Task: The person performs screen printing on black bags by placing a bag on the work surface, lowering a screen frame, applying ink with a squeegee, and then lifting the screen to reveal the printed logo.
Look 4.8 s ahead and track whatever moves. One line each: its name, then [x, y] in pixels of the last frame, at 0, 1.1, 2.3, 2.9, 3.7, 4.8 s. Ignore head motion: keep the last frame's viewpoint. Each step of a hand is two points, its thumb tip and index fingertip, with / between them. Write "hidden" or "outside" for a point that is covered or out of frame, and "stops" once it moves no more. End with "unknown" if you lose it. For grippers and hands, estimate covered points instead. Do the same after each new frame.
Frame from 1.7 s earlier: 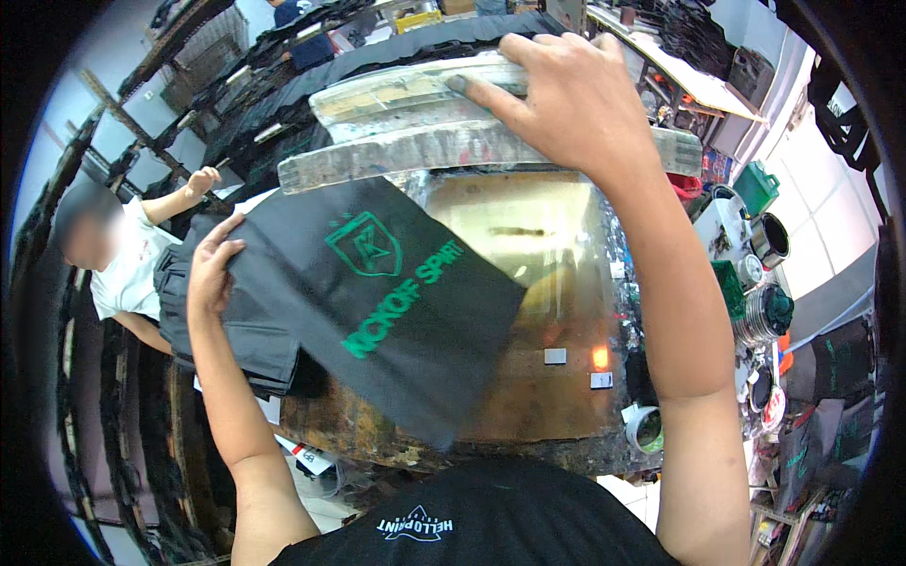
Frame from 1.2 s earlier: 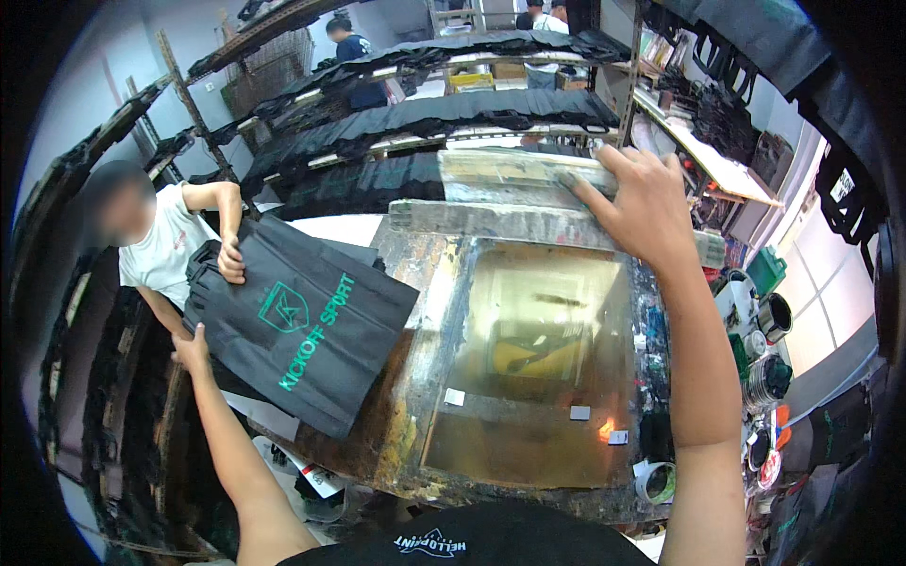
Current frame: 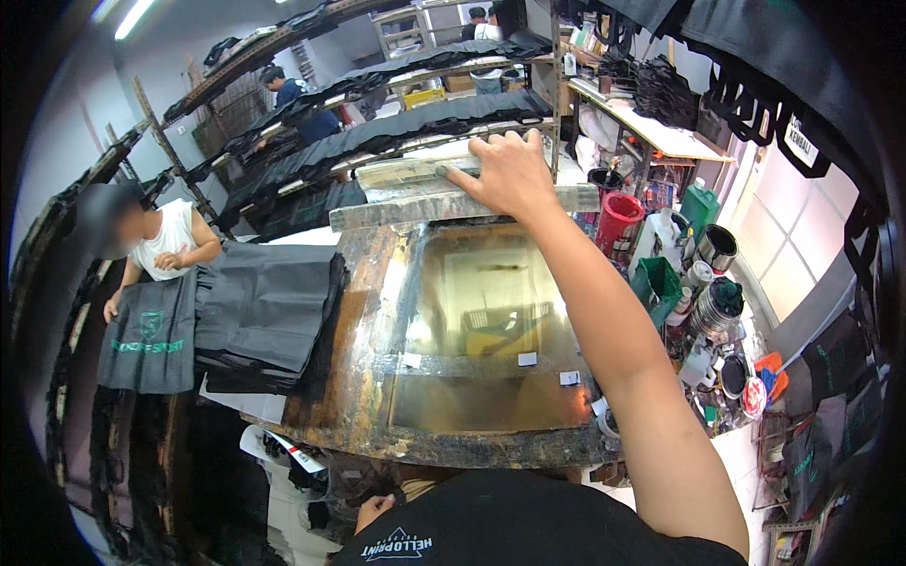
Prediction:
wooden screen printing frame with green ink: [460, 208] [457, 200] [442, 227] [452, 207] [461, 215] [442, 195]
wooden squeegee: [442, 173] [441, 165] [427, 190] [440, 173] [446, 181] [437, 159]
left hand: [387, 494]/[388, 511] [405, 483]/[407, 498] [392, 482]/[394, 490] [417, 439]/[425, 408] [423, 442]/[427, 396] [299, 364]/[279, 343]
right hand: [451, 174]/[479, 154] [458, 165]/[487, 142] [469, 193]/[495, 173] [462, 171]/[493, 155] [465, 180]/[494, 162] [469, 155]/[492, 135]

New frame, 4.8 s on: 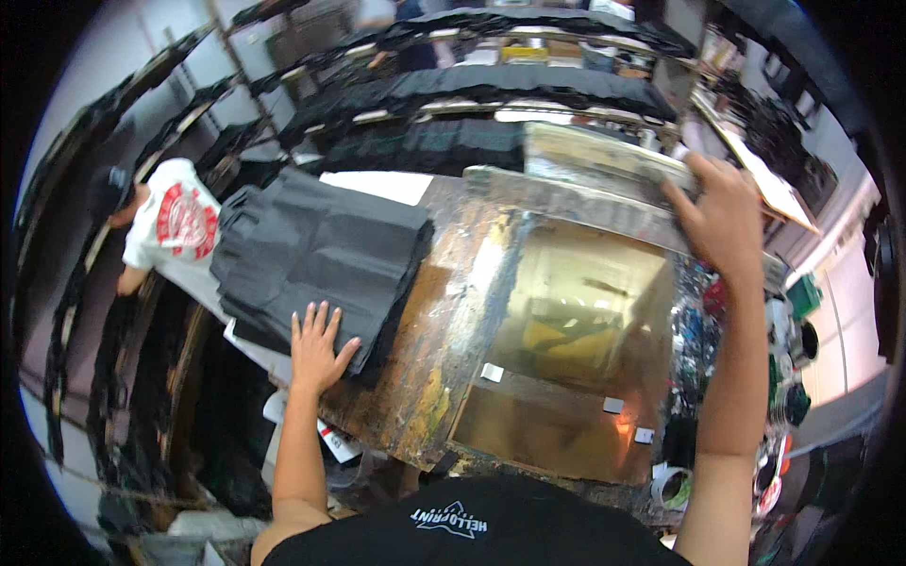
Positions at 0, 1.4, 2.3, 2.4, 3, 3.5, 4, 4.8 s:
wooden screen printing frame with green ink: [609, 212] [655, 194] [687, 245] [683, 240] [665, 212] [655, 211] [627, 206] [629, 223]
wooden squeegee: [616, 164] [627, 135] [632, 166] [630, 160] [627, 155] [623, 155] [619, 155] [625, 174]
black tote bag: [323, 266] [498, 295] [616, 323] [618, 323] [616, 316] [608, 312] [590, 314] [608, 345]
left hand: [355, 342]/[334, 310] [542, 349]/[524, 344] [587, 438]/[595, 386] [586, 442]/[595, 389] [605, 393]/[602, 338] [605, 397]/[601, 340] [607, 395]/[602, 339] [557, 340]/[523, 293]
right hand: [663, 181]/[688, 164] [651, 137]/[676, 132] [644, 141]/[677, 167] [648, 140]/[678, 164] [649, 161]/[677, 148] [651, 162]/[678, 151] [656, 170]/[682, 157] [658, 187]/[686, 177]

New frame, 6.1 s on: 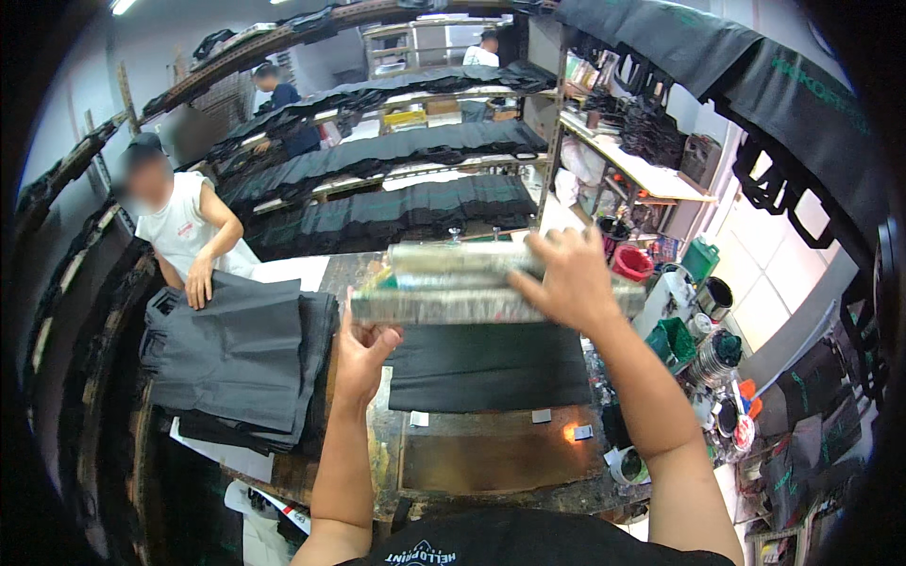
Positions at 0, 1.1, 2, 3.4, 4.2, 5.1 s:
wooden screen printing frame with green ink: [488, 304] [491, 336] [501, 337] [501, 337] [502, 334] [490, 259]
wooden squeegee: [484, 263] [491, 350] [488, 263] [490, 409] [491, 407] [476, 218]
black tote bag: [486, 365] [486, 365] [486, 365] [486, 365] [486, 365] [502, 342]
left hand: [405, 332]/[366, 292] [431, 447]/[388, 408] [442, 352]/[409, 306] [477, 418]/[446, 407] [420, 447]/[388, 416] [414, 385]/[372, 377]
right hand: [512, 276]/[539, 251] [537, 355]/[523, 330] [516, 263]/[506, 244] [532, 410]/[526, 398] [525, 420]/[512, 397] [497, 211]/[523, 194]

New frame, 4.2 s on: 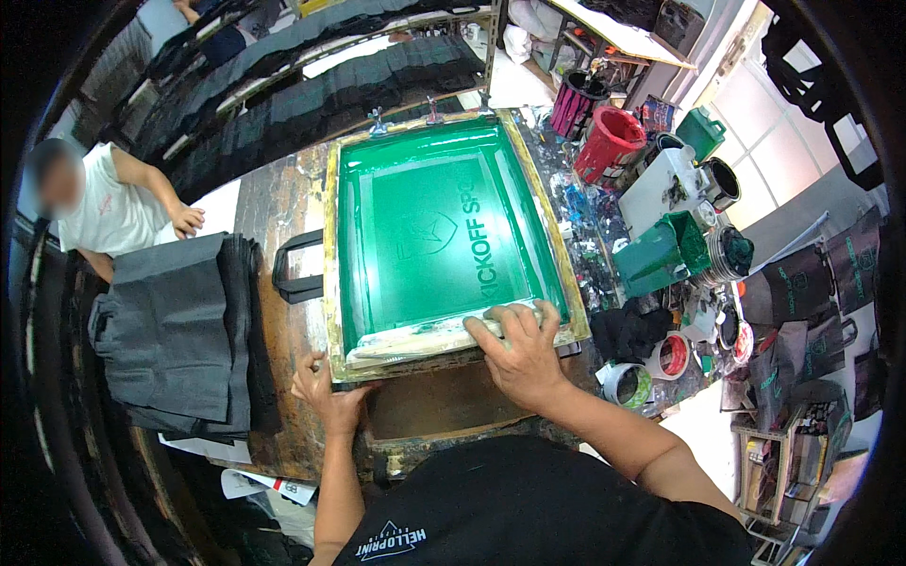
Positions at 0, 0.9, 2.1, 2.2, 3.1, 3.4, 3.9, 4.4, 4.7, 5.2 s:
wooden screen printing frame with green ink: [446, 233] [405, 141] [397, 126] [394, 126] [412, 113] [413, 113] [402, 122] [414, 122] [414, 111] [398, 117]
wooden squeegee: [446, 337] [355, 88] [360, 64] [354, 67] [363, 57] [368, 56] [362, 71] [363, 65] [350, 66] [341, 70]
black tote bag: [300, 266] [443, 245] [250, 279] [231, 284] [29, 285] [29, 285] hidden hidden hidden hidden
black tote bag: [170, 328] [170, 328] [170, 328] [170, 328] [169, 334] [174, 331] [203, 314] [410, 244] [440, 243] [297, 268]
left hand: [380, 383]/[336, 356] [354, 312]/[308, 312] [131, 282]/[133, 267] [131, 301]/[131, 285] [217, 385]/[191, 365] [227, 380]/[200, 361] [259, 354]/[248, 334] [470, 351]/[448, 297] [498, 358]/[474, 301] [414, 310]/[358, 265]
right hand: [492, 345]/[470, 321] [388, 67]/[436, 33] [406, 68]/[453, 29] [411, 65]/[457, 26] [418, 60]/[458, 18] [416, 63]/[457, 22] [394, 65]/[445, 24] [387, 39]/[462, 22] [367, 29]/outside [372, 59]/[431, 23]

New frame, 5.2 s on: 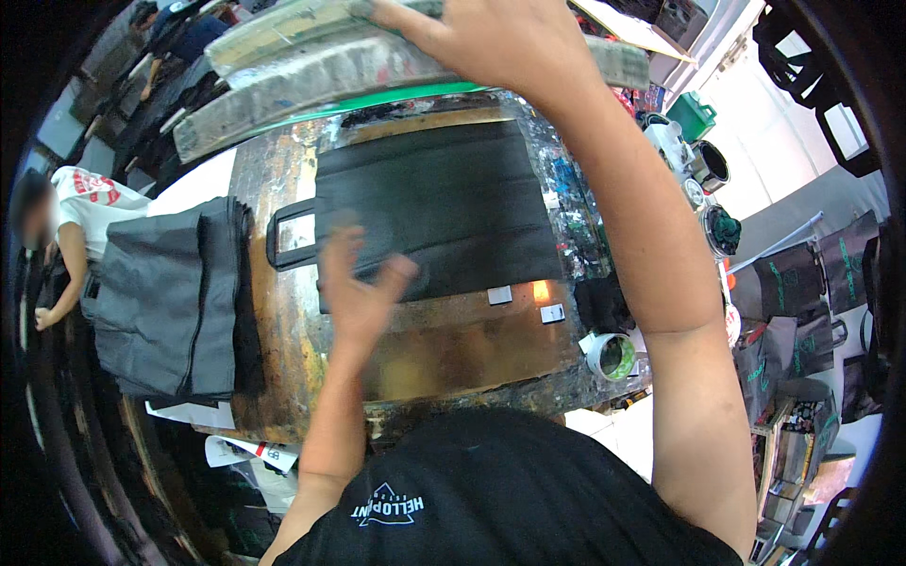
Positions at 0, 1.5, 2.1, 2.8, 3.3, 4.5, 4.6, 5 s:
wooden screen printing frame with green ink: [396, 78] [439, 217] [434, 209] [434, 209] [434, 209] [437, 214] [438, 214] [437, 201]
wooden squeegee: [347, 31] [415, 112] [414, 113] [415, 153] [429, 256] [441, 306] [441, 304] [430, 289]
left hand: [403, 267]/[351, 222] [380, 355]/[325, 319] [392, 136]/[360, 97] [404, 159]/[366, 155] [418, 267]/[377, 262] [363, 351]/[325, 317] [361, 350]/[325, 317] [354, 335]/[312, 305]
right hand: [376, 20]/outside [448, 121]/[436, 89] [448, 110]/[434, 93] [453, 146]/[441, 134] [475, 251]/[466, 239] [479, 321]/[470, 295] [479, 320]/[469, 294] [471, 306]/[467, 271]

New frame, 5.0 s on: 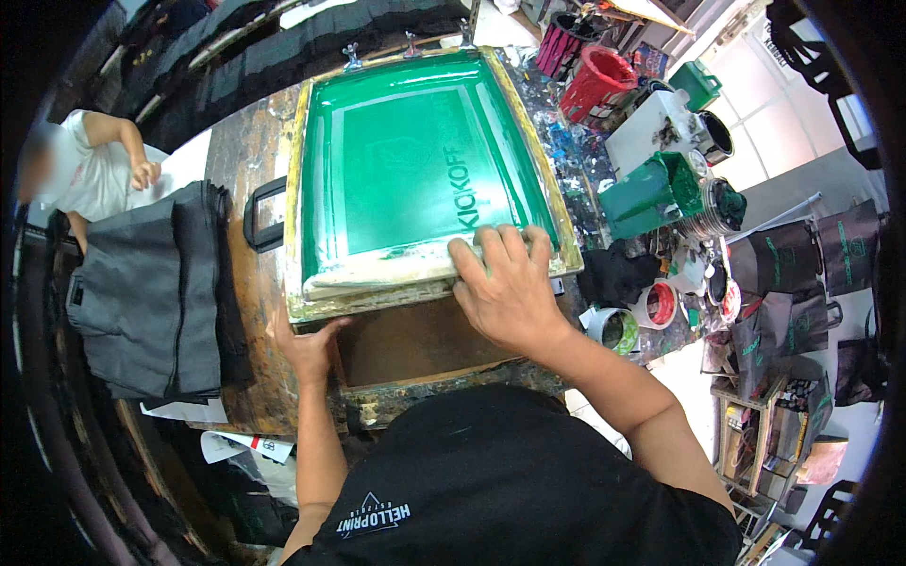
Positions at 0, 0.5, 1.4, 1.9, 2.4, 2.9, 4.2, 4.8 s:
wooden screen printing frame with green ink: [422, 170] [404, 100] [381, 39] [371, 39] [364, 39] [362, 37] [363, 56] [381, 45]
wooden squeegee: [418, 266] [355, 45] outside outside outside outside outside outside
black tote bag: [266, 215] [266, 215] [413, 173] [242, 266] [217, 313] [139, 256] [139, 256] hidden
black tote bag: [130, 297] [130, 297] [130, 297] [130, 297] [130, 297] hidden [122, 285] [358, 222]
left hand: [341, 317]/[295, 288] [228, 197]/[180, 182] [294, 221]/[270, 206] [100, 256]/[94, 245] [101, 290]/[94, 292] [97, 417]/[99, 412] [124, 346]/[125, 349] [478, 255]/[449, 227]
right hand: [463, 283]/[458, 245] [364, 35]/[456, 18] outside outside outside outside outside outside

